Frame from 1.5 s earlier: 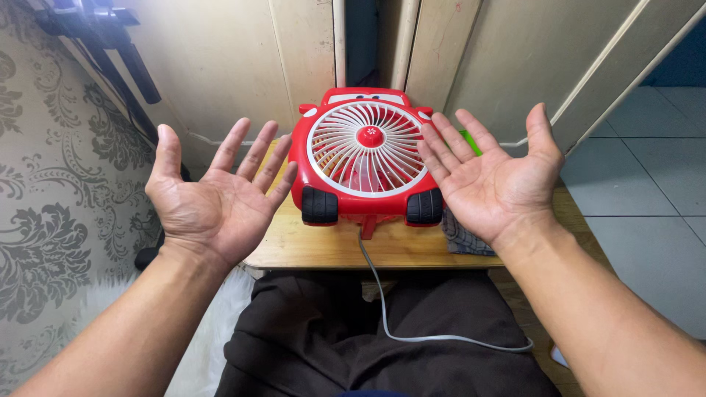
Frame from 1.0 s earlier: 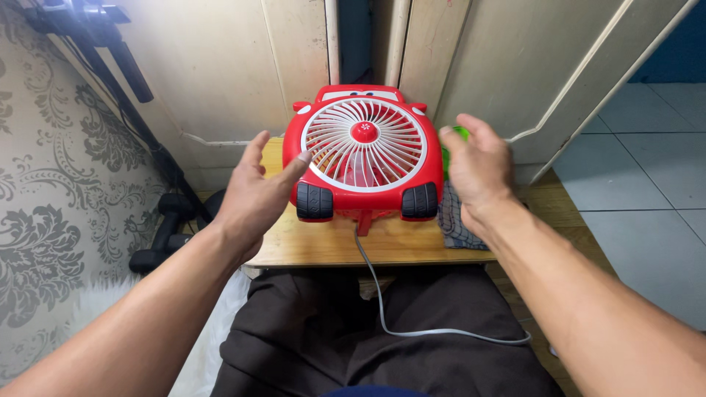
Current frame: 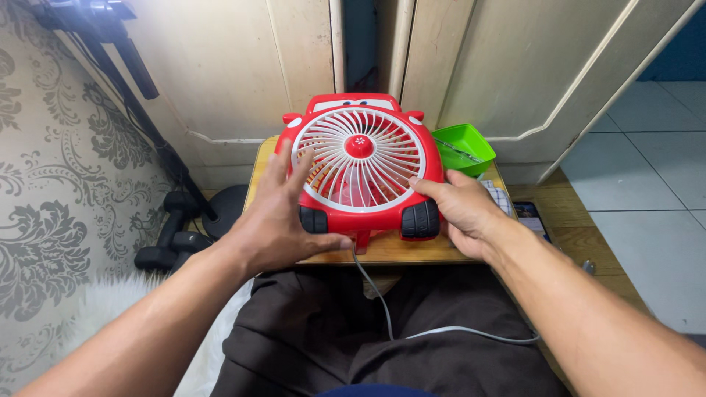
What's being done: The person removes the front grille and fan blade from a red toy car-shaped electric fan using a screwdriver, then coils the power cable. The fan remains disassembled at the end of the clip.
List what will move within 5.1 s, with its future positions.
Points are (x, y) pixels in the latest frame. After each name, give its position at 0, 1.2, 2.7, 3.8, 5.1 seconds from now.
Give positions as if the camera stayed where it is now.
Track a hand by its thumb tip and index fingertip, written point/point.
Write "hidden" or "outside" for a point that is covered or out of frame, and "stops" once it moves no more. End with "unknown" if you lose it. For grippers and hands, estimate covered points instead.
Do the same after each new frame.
red round hub cap: (359, 146) (355, 144) (359, 146) (358, 147) (450, 165)
left hand: (346, 251)/(309, 143) (315, 193)/(289, 167) (370, 198)/(347, 131) (371, 199)/(323, 121) (372, 201)/(314, 120)
right hand: (413, 179)/(410, 173) (414, 178)/(401, 172) (392, 163)/(391, 132) (357, 163)/(386, 128) (465, 137)/(479, 132)

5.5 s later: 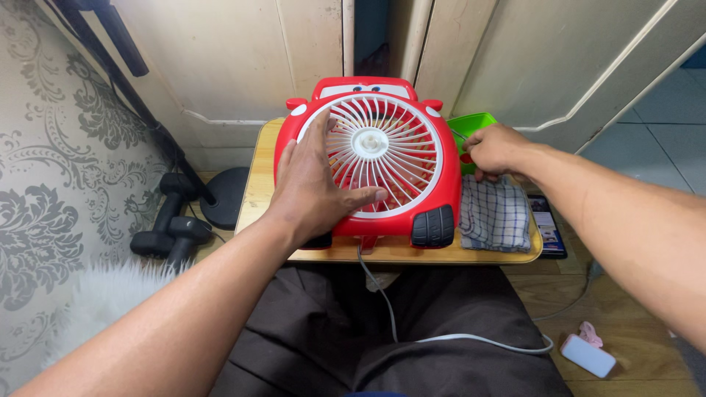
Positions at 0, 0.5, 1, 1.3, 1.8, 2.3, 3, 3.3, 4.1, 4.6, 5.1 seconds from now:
red car-shaped fan: (368, 161) (368, 161) (368, 161) (370, 163) (370, 176) stops
white round fan grille: (370, 150) (370, 150) (370, 150) (371, 152) (371, 168) stops
clear-handled screwdriver: (459, 136) (478, 116) (500, 96) (472, 133) (463, 142) (439, 100) (403, 55) (388, 57) (358, 87) (387, 63) (360, 79)
small white retaining washer: (371, 142) (371, 142) (371, 142) (370, 143) (371, 158) (366, 153) (366, 153) (366, 153) hidden hidden hidden
left hand: (383, 199)/(326, 106) (383, 199)/(330, 108) (380, 201)/(325, 112) (371, 186)/(320, 104) (305, 165)/(276, 145) (377, 171)/(354, 95) (379, 167)/(351, 110) (378, 163)/(358, 111) (367, 147)/(375, 134) (374, 138)/(376, 124) (370, 145)/(374, 136)
right hand: (472, 149)/(464, 148) (465, 154)/(465, 139) (496, 111)/(511, 103) (446, 136)/(463, 150) (444, 150)/(446, 160) (425, 127)/(438, 111) (387, 87)/(397, 89) (370, 90)/(385, 86) (351, 109)/(356, 101) (369, 89)/(373, 95) (352, 105)/(351, 101)

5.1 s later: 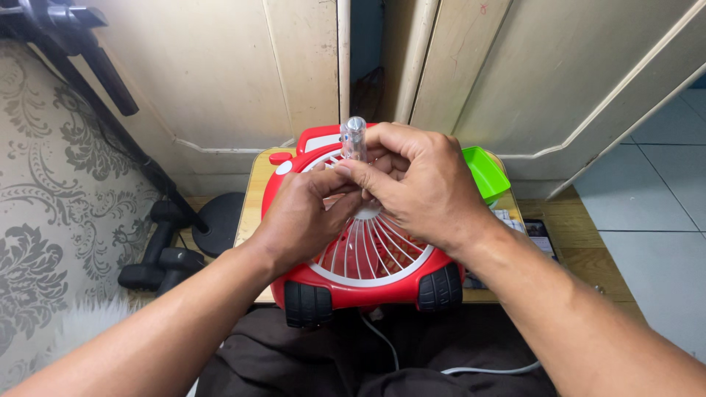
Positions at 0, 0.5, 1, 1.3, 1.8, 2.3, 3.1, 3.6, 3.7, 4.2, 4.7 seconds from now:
clear-handled screwdriver: (354, 149) (361, 152) (361, 146) (369, 143) (364, 136) (365, 146) (374, 135) (357, 138) (366, 132) (369, 136) (367, 142)
left hand: (365, 196)/(369, 185) (365, 191)/(372, 186) (368, 188)/(374, 175) (369, 185)/(371, 173) (370, 185)/(368, 178) (376, 191)/(370, 179) (377, 183)/(365, 173) (377, 183)/(360, 174) (375, 189)/(366, 172) (366, 193)/(364, 179) (367, 195)/(370, 180)
right hand: (346, 166)/(345, 158) (345, 166)/(350, 156) (340, 143)/(371, 148) (352, 142)/(371, 143) (357, 150)/(370, 150) (347, 145)/(353, 130) (358, 141)/(362, 110) (347, 158)/(352, 147) (356, 146)/(359, 123) (353, 160)/(358, 143) (345, 166)/(352, 158)

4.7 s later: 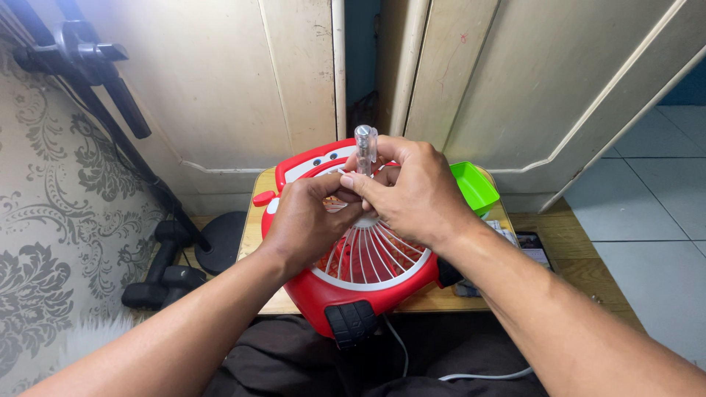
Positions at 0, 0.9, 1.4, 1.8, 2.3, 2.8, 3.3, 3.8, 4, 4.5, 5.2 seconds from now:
clear-handled screwdriver: (365, 157) (363, 149) (368, 144) (371, 150) (369, 146) (379, 145) (366, 148) (396, 160) (400, 164) (472, 161) (415, 171)
small white retaining washer: hidden hidden (362, 209) (362, 209) (362, 209) (362, 209) (362, 209) (366, 202) (369, 185) (447, 176) hidden
left hand: (367, 205)/(368, 191) (370, 200)/(373, 190) (366, 216)/(352, 197) (368, 206)/(360, 202) (361, 200)/(371, 177) (372, 221)/(367, 181) (363, 213)/(362, 185) (362, 198)/(358, 165) (372, 194)/(363, 160) (378, 245)/(325, 146) (357, 257)/(326, 181)
right hand: (346, 179)/(352, 172) (359, 173)/(352, 155) (367, 170)/(362, 145) (357, 180)/(357, 175) (366, 178)/(355, 174) (364, 168)/(357, 153) (367, 174)/(354, 153) (390, 172)/(382, 165) (380, 182)/(376, 180) (447, 175)/(453, 183) (411, 189)/(417, 186)

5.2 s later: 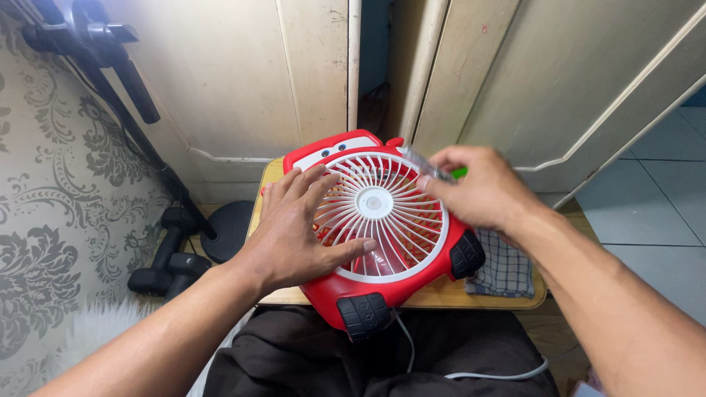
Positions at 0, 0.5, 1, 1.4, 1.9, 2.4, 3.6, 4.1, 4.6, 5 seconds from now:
white round fan grille: (374, 211) (374, 215) (381, 205) (392, 190) (338, 109) (345, 162) (386, 165) (332, 151) (346, 172) (366, 127)
clear-handled screwdriver: (428, 168) (426, 198) (439, 185) (453, 164) (477, 125) (413, 151) (420, 150) (478, 141) (499, 165) (476, 130)
small white plastic bushing: (374, 203) (374, 203) hidden hidden hidden hidden (394, 162) (447, 144) (468, 190) hidden
left hand: (366, 254)/(336, 175) (354, 247)/(335, 179) (362, 200)/(339, 153) (339, 239)/(356, 170) (301, 137)/(317, 130) (314, 182)/(339, 158) (372, 190)/(389, 164) (318, 166)/(333, 146) (323, 191)/(341, 166) (331, 161)/(342, 131)
right hand: (423, 186)/(428, 183) (426, 215)/(415, 190) (426, 201)/(423, 185) (444, 182)/(431, 174) (445, 138)/(439, 137) (391, 166)/(399, 162) (388, 180)/(402, 170) (442, 153)/(448, 154) (475, 178)/(485, 180) (461, 119)/(451, 150)

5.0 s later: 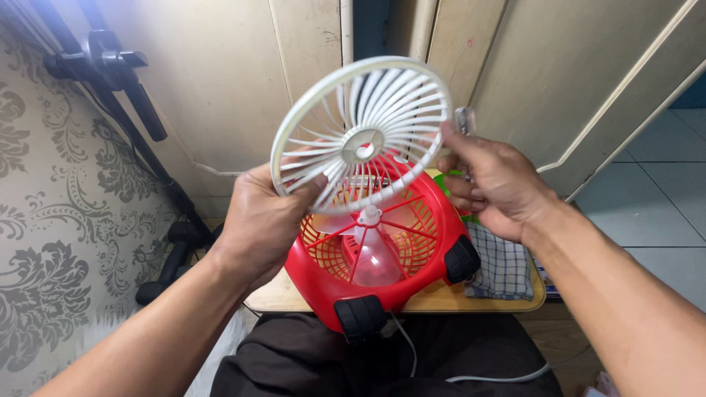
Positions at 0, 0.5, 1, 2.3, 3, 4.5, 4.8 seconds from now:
white round fan grille: (362, 138) (394, 165) (221, 161) (213, 258) (213, 258) hidden hidden
clear-handled screwdriver: (466, 138) (503, 152) (346, 140) (275, 203) (353, 137) (437, 185) (424, 178)
left hand: (330, 170)/(340, 142) (308, 161)/(300, 131) (119, 180)/(127, 159) (134, 276)/(127, 264) (255, 176)/(256, 160) (367, 224)/(365, 207) (364, 225)/(363, 207)
right hand: (450, 128)/(443, 157) (468, 144)/(454, 140) (314, 157)/(310, 153) (275, 230)/(294, 231) (344, 154)/(356, 157) (422, 170)/(408, 189) (403, 170)/(397, 194)

